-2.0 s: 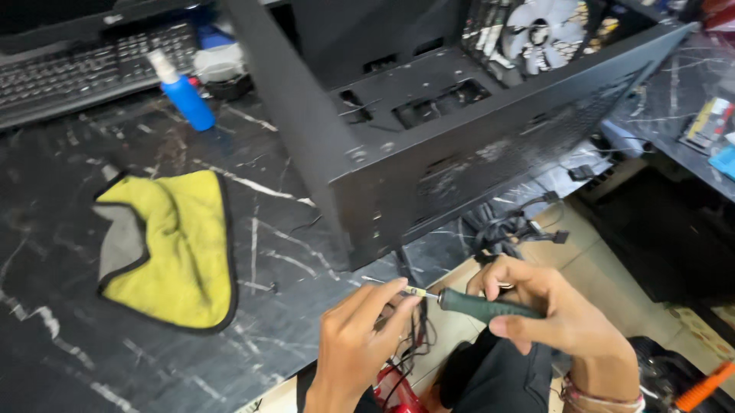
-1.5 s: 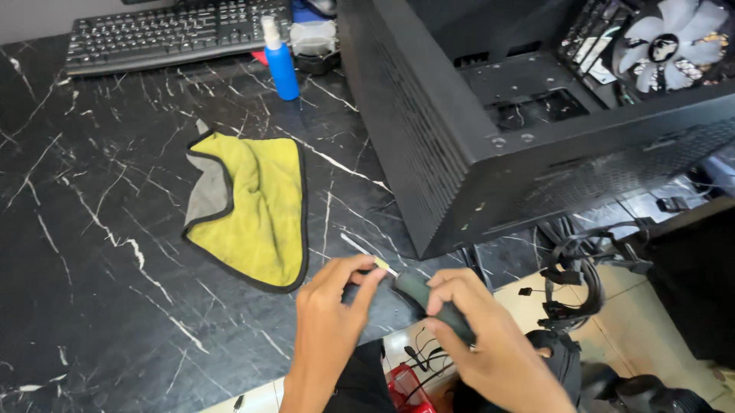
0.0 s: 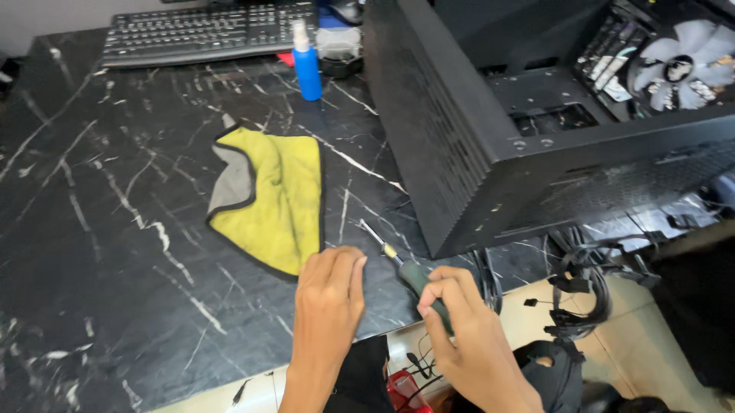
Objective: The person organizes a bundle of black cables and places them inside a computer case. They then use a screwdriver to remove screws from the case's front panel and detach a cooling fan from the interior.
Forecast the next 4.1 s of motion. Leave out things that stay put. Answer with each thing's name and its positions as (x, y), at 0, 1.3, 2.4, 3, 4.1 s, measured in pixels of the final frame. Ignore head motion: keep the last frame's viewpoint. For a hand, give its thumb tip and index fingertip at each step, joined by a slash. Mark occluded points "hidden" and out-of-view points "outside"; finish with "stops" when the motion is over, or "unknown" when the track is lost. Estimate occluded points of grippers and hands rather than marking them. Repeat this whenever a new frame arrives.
green-handled screwdriver: (409, 273) (424, 281) (425, 294) (442, 319) (654, 353)
left hand: (363, 266)/(365, 270) (354, 279)/(356, 267) (353, 264)/(357, 247) (358, 277)/(361, 266) (603, 288)/(611, 281)
right hand: (431, 316)/(426, 315) (449, 321)/(447, 320) (453, 332)/(450, 330) (471, 367)/(472, 362) (683, 403)/(690, 412)

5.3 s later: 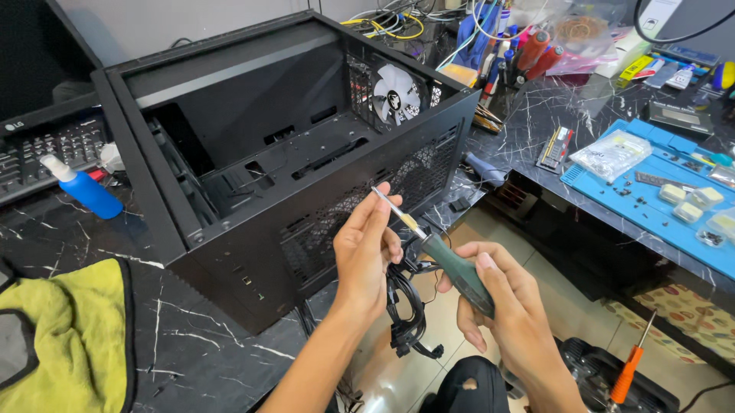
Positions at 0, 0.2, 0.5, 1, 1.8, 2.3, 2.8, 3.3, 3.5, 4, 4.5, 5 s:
left hand: (386, 210)/(389, 191) (387, 210)/(391, 191) (386, 208)/(390, 190) (442, 241)/(446, 231) (444, 247)/(447, 236) (440, 249)/(442, 234) (434, 261)/(440, 219) (426, 254)/(437, 216) (441, 257)/(443, 237) (449, 256)/(449, 231) (438, 252)/(447, 233) (447, 256)/(452, 233)
right hand: (482, 263)/(455, 265) (482, 265)/(455, 267) (473, 267)/(459, 264) (455, 280)/(449, 282) (464, 279)/(479, 290) (461, 287)/(474, 331) (479, 277)/(462, 245) (467, 277)/(469, 295) (454, 301)/(465, 282) (479, 276)/(468, 302) (459, 296)/(492, 272) (464, 297)/(454, 280)

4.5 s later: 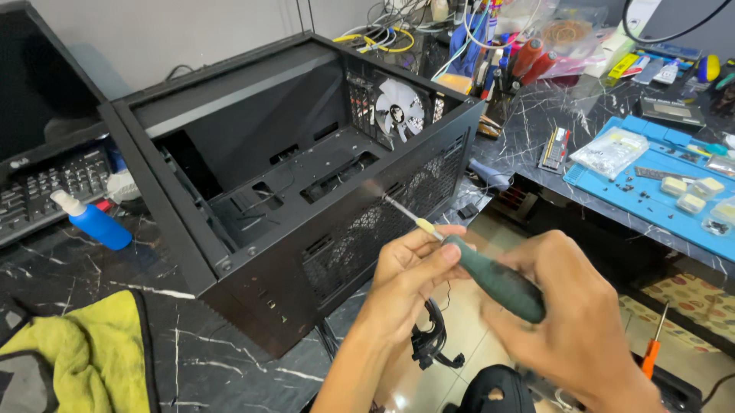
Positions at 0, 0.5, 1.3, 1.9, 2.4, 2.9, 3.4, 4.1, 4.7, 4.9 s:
green-handled screwdriver: (462, 252) (460, 254) (463, 252) (460, 254) (463, 256) (466, 257) (438, 199) (423, 184) stops
left hand: (458, 260)/(464, 240) (466, 263)/(468, 239) (460, 273)/(461, 236) (447, 253)/(449, 229) (394, 224)/(415, 210) (388, 221)/(410, 207) (374, 235)/(382, 221) (372, 234)/(386, 223) stops
right hand: (484, 302)/(514, 276) (488, 303)/(478, 286) (496, 291)/(489, 267) (472, 293)/(471, 268) (475, 291)/(475, 271) (478, 291)/(478, 272) (477, 179)/(472, 174) (451, 142)/(454, 150) stops

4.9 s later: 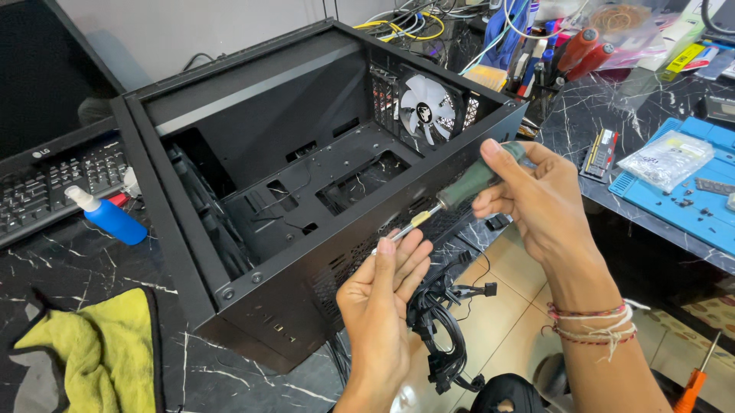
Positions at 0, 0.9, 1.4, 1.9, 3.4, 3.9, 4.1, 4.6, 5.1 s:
green-handled screwdriver: (451, 197) (449, 197) (459, 202) (443, 267) (286, 396) (319, 404) outside (451, 340) (496, 277)
left hand: (386, 252)/(409, 239) (385, 252)/(410, 246) (392, 260)/(412, 247) (402, 296)/(389, 272) outside outside outside (411, 321)/(406, 323) (353, 188)/(363, 197)
right hand: (485, 149)/(490, 158) (477, 149)/(489, 161) (488, 160)/(498, 165) (500, 282)/(519, 270) (316, 408)/(309, 410) (349, 409)/outside outside (465, 363)/(448, 376) (496, 296)/(487, 323)

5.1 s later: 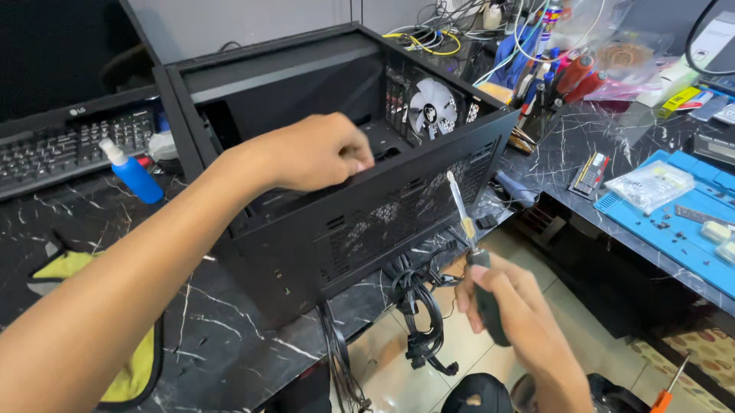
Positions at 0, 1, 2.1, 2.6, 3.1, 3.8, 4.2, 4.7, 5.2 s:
green-handled screwdriver: (478, 259) (394, 119) (382, 124) (388, 115) (391, 107) (397, 86) (395, 89) (368, 107) (383, 86)
black cooling fan with white blades: (367, 229) hidden (343, 203) (348, 207) (347, 201) (328, 150) (336, 143) (350, 165) (328, 156)
left hand: (361, 167)/(369, 178) (357, 169)/(361, 185) (298, 217)/(300, 224) (299, 233)/(311, 218) (321, 230)/(324, 229) (325, 198)/(312, 185) (332, 193)/(317, 182) (338, 166)/(337, 145) (322, 145)/(315, 147)
right hand: (475, 275)/(465, 300) (382, 157)/(414, 169) (367, 158)/(408, 171) (377, 153)/(392, 169) (378, 142)/(384, 159) (374, 144)/(399, 138) (378, 145)/(403, 136) (362, 161)/(381, 146) (361, 153)/(383, 135)

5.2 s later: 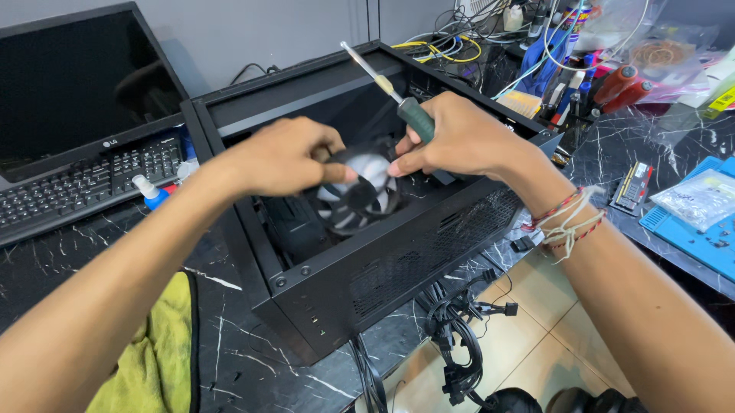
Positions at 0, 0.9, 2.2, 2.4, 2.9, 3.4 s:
green-handled screwdriver: (413, 114) (482, 48) (417, 117) (437, 110) (497, 266) (501, 307)
black cooling fan with white blades: (358, 193) (404, 101) (369, 198) (378, 206) (396, 247) (397, 248)
left hand: (351, 176)/(342, 176) (334, 236)/(341, 218) (387, 169)/(387, 202) (404, 206)/(381, 220) (379, 255)/(366, 257) (390, 240)/(386, 249)
right hand: (391, 183)/(413, 163) (440, 115)/(478, 97) (404, 184)/(429, 154) (420, 167)/(451, 158) (464, 291)/(489, 301) (455, 328)/(498, 352)

